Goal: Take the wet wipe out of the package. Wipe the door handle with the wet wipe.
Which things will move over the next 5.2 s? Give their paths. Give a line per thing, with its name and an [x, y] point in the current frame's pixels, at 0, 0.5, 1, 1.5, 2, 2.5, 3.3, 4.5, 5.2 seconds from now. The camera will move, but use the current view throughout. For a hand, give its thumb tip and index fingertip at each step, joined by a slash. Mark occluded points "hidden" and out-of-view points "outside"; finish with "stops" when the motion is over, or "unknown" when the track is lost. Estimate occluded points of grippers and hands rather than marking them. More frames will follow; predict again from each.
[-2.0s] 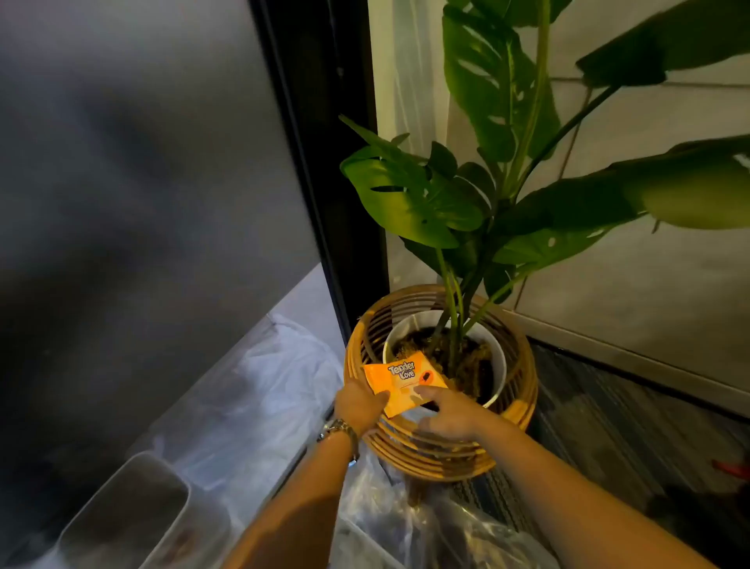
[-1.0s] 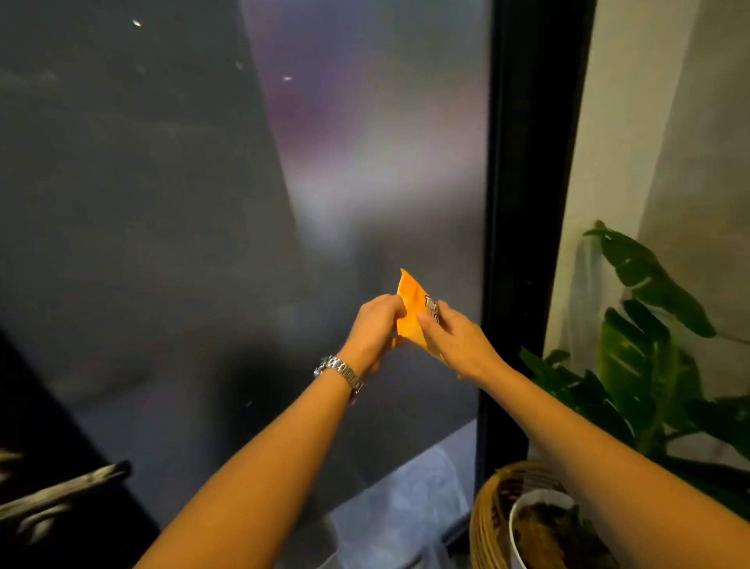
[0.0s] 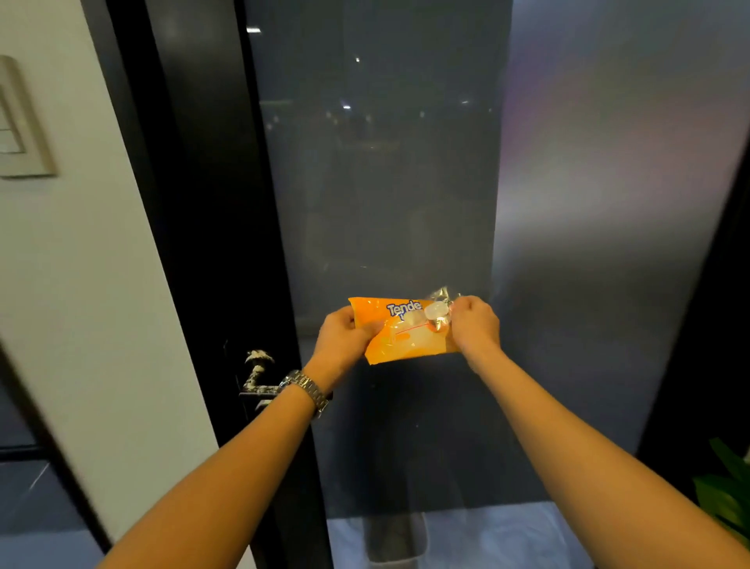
orange wet wipe package: [404, 328] [402, 325] [404, 318] [402, 328] [401, 334] [446, 368] [632, 465] outside outside
white wet wipe: hidden hidden hidden [394, 300] [387, 299] [396, 382] [527, 488] outside [522, 377]
left hand: [380, 322]/[377, 316] [401, 319]/[395, 319] [391, 301]/[386, 310] [375, 286]/[372, 291] [373, 293]/[382, 282] [444, 377]/[429, 369] [565, 477]/[552, 486] outside [517, 362]/[518, 361]
right hand: [466, 303]/[448, 310] [446, 296]/[442, 310] [430, 288]/[424, 304] [428, 321]/[429, 307] [420, 321]/[424, 315] [461, 359]/[458, 342] [638, 488]/[635, 472] outside [544, 379]/[550, 380]

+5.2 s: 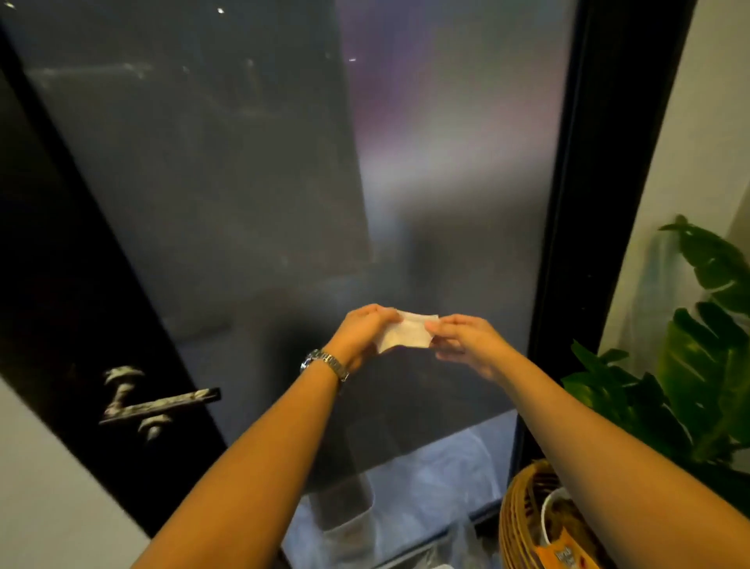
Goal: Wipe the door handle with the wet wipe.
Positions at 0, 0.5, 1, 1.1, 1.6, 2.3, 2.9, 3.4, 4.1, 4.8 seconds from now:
white wet wipe: [407, 331] [326, 343] [259, 359] [246, 362] [204, 349] [46, 353] [138, 377] [119, 378] [127, 374] [127, 376]
left hand: [401, 318]/[401, 317] [331, 326]/[336, 326] [227, 322]/[229, 328] [223, 319]/[223, 330] [170, 332]/[183, 342] [59, 337]/[77, 344] [130, 372]/[140, 371] [124, 373]/[131, 363] [119, 358]/[122, 359] [123, 361]/[125, 358]
right hand: [426, 328]/[431, 328] [326, 305]/[321, 314] [264, 349]/[278, 360] [267, 333]/[268, 346] [210, 308]/[203, 319] [129, 319]/[104, 316] [123, 332]/[85, 293] [119, 331]/[83, 295] stops

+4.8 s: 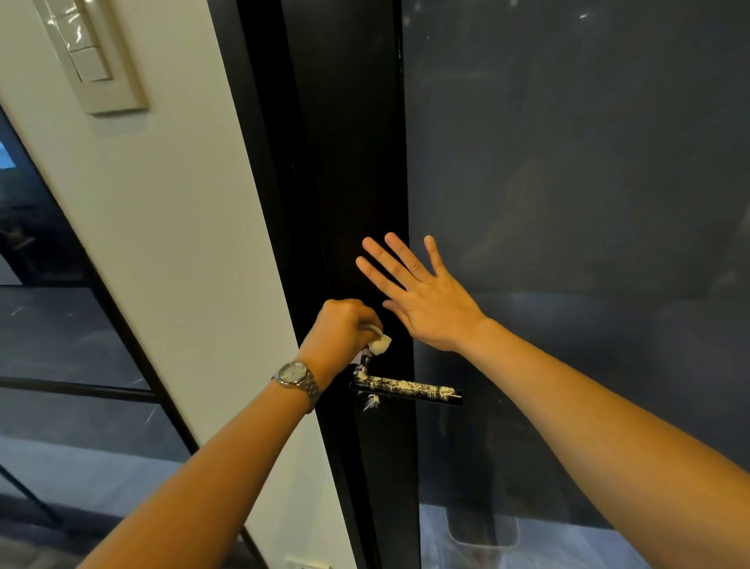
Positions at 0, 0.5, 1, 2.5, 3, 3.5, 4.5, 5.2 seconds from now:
white wet wipe: [377, 343] [372, 341] [381, 339] [362, 342] [360, 343] [383, 349] [368, 343] [389, 345]
left hand: [378, 327]/[378, 324] [370, 329]/[372, 324] [382, 332]/[387, 327] [355, 341]/[358, 329] [359, 330]/[361, 325] [377, 339]/[387, 333] [361, 342]/[362, 341] [377, 346]/[382, 346]

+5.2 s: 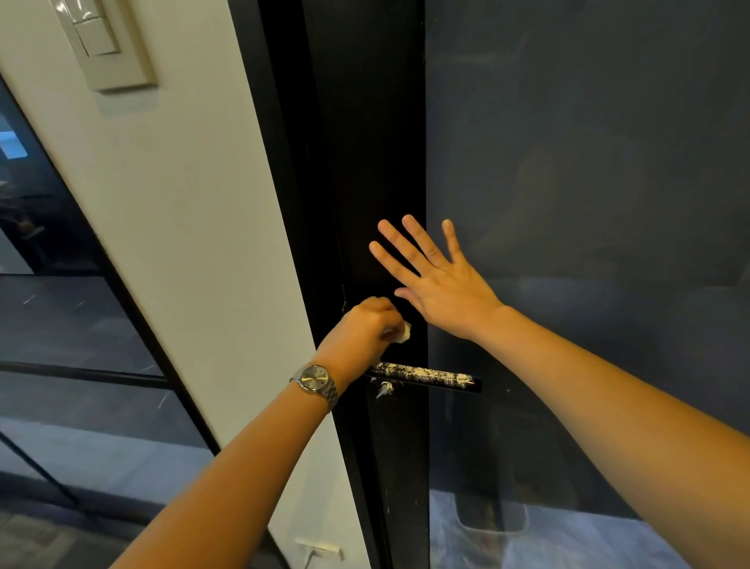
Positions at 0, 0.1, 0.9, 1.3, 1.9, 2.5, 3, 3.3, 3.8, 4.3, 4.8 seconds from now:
white wet wipe: [403, 332] [388, 327] [398, 343] [382, 324] [393, 352] [392, 351] [365, 339] [359, 314] [368, 322] [399, 326] [381, 316]
left hand: [391, 332]/[396, 333] [379, 327]/[382, 329] [390, 339]/[411, 335] [372, 321]/[372, 318] [375, 338]/[396, 340] [385, 343]/[404, 340] [368, 315]/[384, 310] [366, 288]/[379, 267] [354, 294]/[364, 305] [391, 274]/[394, 297] [361, 306]/[370, 294]
right hand: [396, 282]/[377, 238] [397, 282]/[378, 237] [397, 282]/[376, 237] [396, 282]/[375, 237] [396, 283]/[376, 238] [396, 283]/[376, 237] [402, 287]/[378, 246] [389, 259]/[372, 271] [401, 260]/[401, 273] [398, 242]/[395, 259] [416, 235]/[392, 273]

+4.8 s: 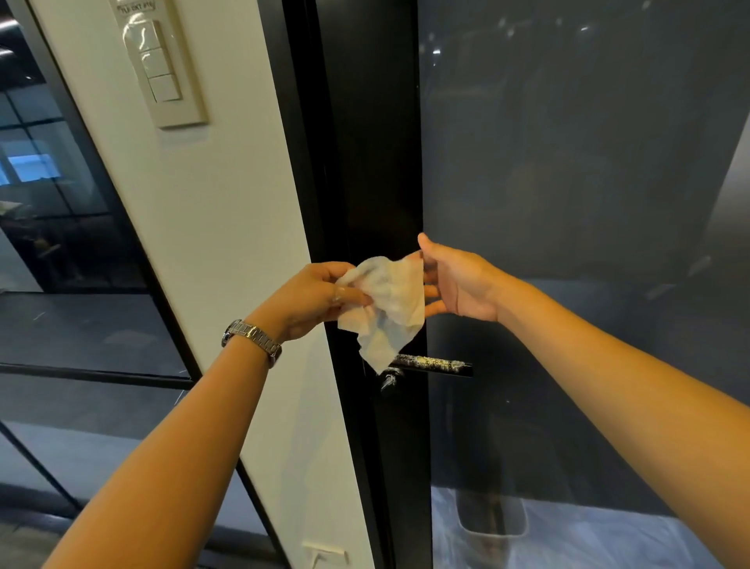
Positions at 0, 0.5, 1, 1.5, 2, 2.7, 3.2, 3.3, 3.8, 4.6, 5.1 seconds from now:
white wet wipe: [386, 306] [373, 302] [376, 317] [364, 284] [367, 327] [394, 336] [385, 339] [394, 337] [379, 335] [385, 344] [397, 348]
left hand: [368, 298]/[376, 288] [356, 287]/[378, 283] [363, 295]/[361, 283] [342, 244]/[358, 250] [362, 290]/[361, 288] [393, 328]/[406, 322] [376, 321]/[407, 313] [382, 334]/[407, 319] [365, 322]/[372, 310] [363, 328]/[389, 311] [392, 329]/[398, 326]
right hand: [413, 239]/[394, 269] [387, 305]/[385, 306] [402, 287]/[404, 287] [383, 272]/[382, 276] [416, 305]/[384, 238] stops

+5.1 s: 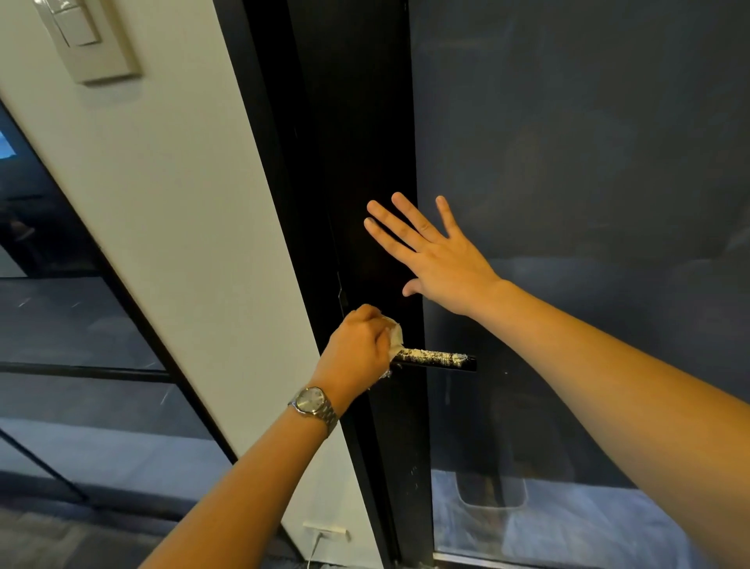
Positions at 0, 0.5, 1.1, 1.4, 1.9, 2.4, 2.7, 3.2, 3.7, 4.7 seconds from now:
white wet wipe: [393, 340] [381, 352] [380, 350] [377, 354] [383, 321] [385, 317] [371, 348] [373, 329] [372, 340] [385, 360]
left hand: [386, 320]/[393, 315] [374, 320]/[372, 319] [374, 324]/[374, 322] [372, 320]/[376, 327] [368, 301]/[369, 299] [367, 302]/[368, 300] [349, 319]/[352, 314] [359, 304]/[367, 303] [359, 316]/[364, 318] [387, 354]/[395, 336]

